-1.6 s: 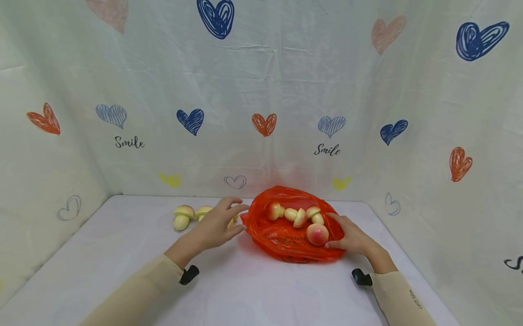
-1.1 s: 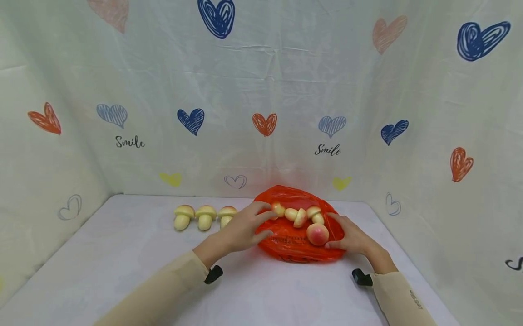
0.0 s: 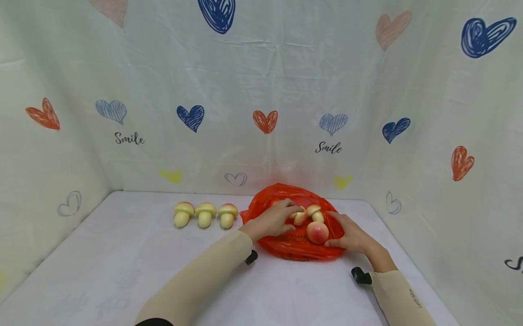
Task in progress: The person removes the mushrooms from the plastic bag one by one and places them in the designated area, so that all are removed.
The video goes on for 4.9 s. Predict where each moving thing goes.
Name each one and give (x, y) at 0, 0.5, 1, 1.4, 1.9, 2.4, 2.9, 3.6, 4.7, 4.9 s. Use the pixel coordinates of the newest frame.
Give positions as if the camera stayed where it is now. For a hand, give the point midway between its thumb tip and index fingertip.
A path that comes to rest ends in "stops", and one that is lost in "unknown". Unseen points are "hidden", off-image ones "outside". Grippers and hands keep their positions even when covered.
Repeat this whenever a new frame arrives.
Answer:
cream mushroom with pink cap: (299, 216) (301, 217) (300, 219) (301, 221) (301, 221) (301, 221) (299, 221) (283, 227) (248, 223) (238, 221)
left hand: (298, 222) (301, 219) (300, 223) (299, 223) (300, 224) (300, 223) (299, 222) (284, 229) (245, 225) (237, 225)

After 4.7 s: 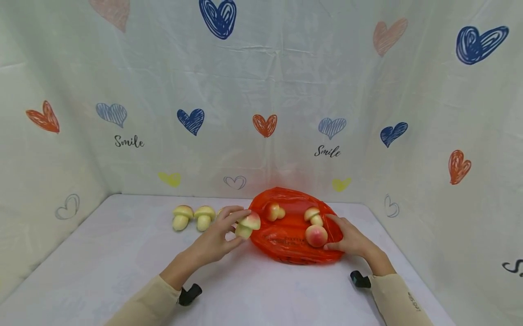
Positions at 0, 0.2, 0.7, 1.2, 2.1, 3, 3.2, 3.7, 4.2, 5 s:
cream mushroom with pink cap: (248, 225) (238, 223) (213, 220) (191, 215) (164, 210) (159, 214) stops
left hand: (245, 228) (236, 228) (210, 225) (186, 218) (159, 211) (154, 216) (155, 216) (155, 216) (155, 215) (150, 217)

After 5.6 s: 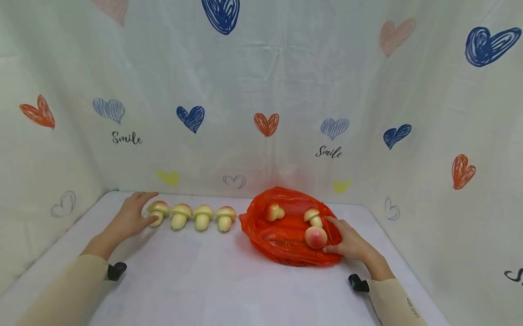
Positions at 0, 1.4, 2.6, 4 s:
left hand: (152, 208) (267, 215) (284, 218) (281, 219)

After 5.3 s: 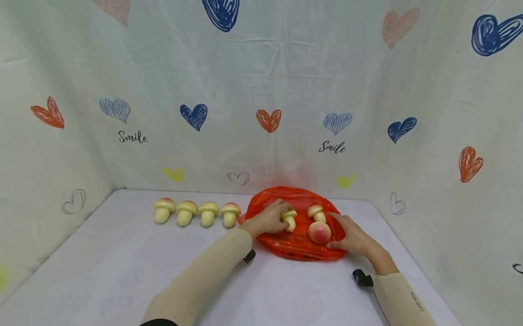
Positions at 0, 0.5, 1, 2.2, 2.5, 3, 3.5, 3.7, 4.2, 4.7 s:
cream mushroom with pink cap: (289, 219) (292, 219) (293, 219) (275, 220) (259, 220) (234, 218) (217, 222) (214, 224) (213, 230) (216, 231)
left hand: (289, 219) (295, 222) (295, 222) (278, 224) (260, 224) (234, 222) (216, 225) (214, 229) (213, 232) (216, 234)

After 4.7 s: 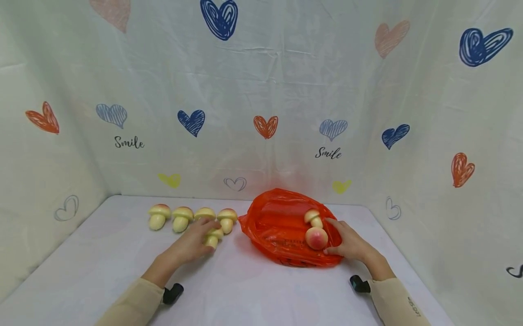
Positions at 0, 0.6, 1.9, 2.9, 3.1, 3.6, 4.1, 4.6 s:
left hand: (212, 240) (212, 239) (248, 249) (298, 247) (305, 244) (315, 238) (319, 237) (323, 239)

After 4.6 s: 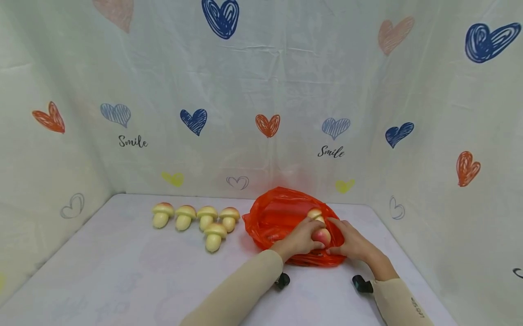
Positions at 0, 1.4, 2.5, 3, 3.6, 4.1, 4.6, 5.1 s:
cream mushroom with pink cap: (322, 237) (301, 234) (297, 226) (296, 223) (293, 226) (297, 226) stops
left hand: (325, 238) (302, 233) (296, 227) (295, 224) (296, 224) (300, 228) (300, 229) (303, 231)

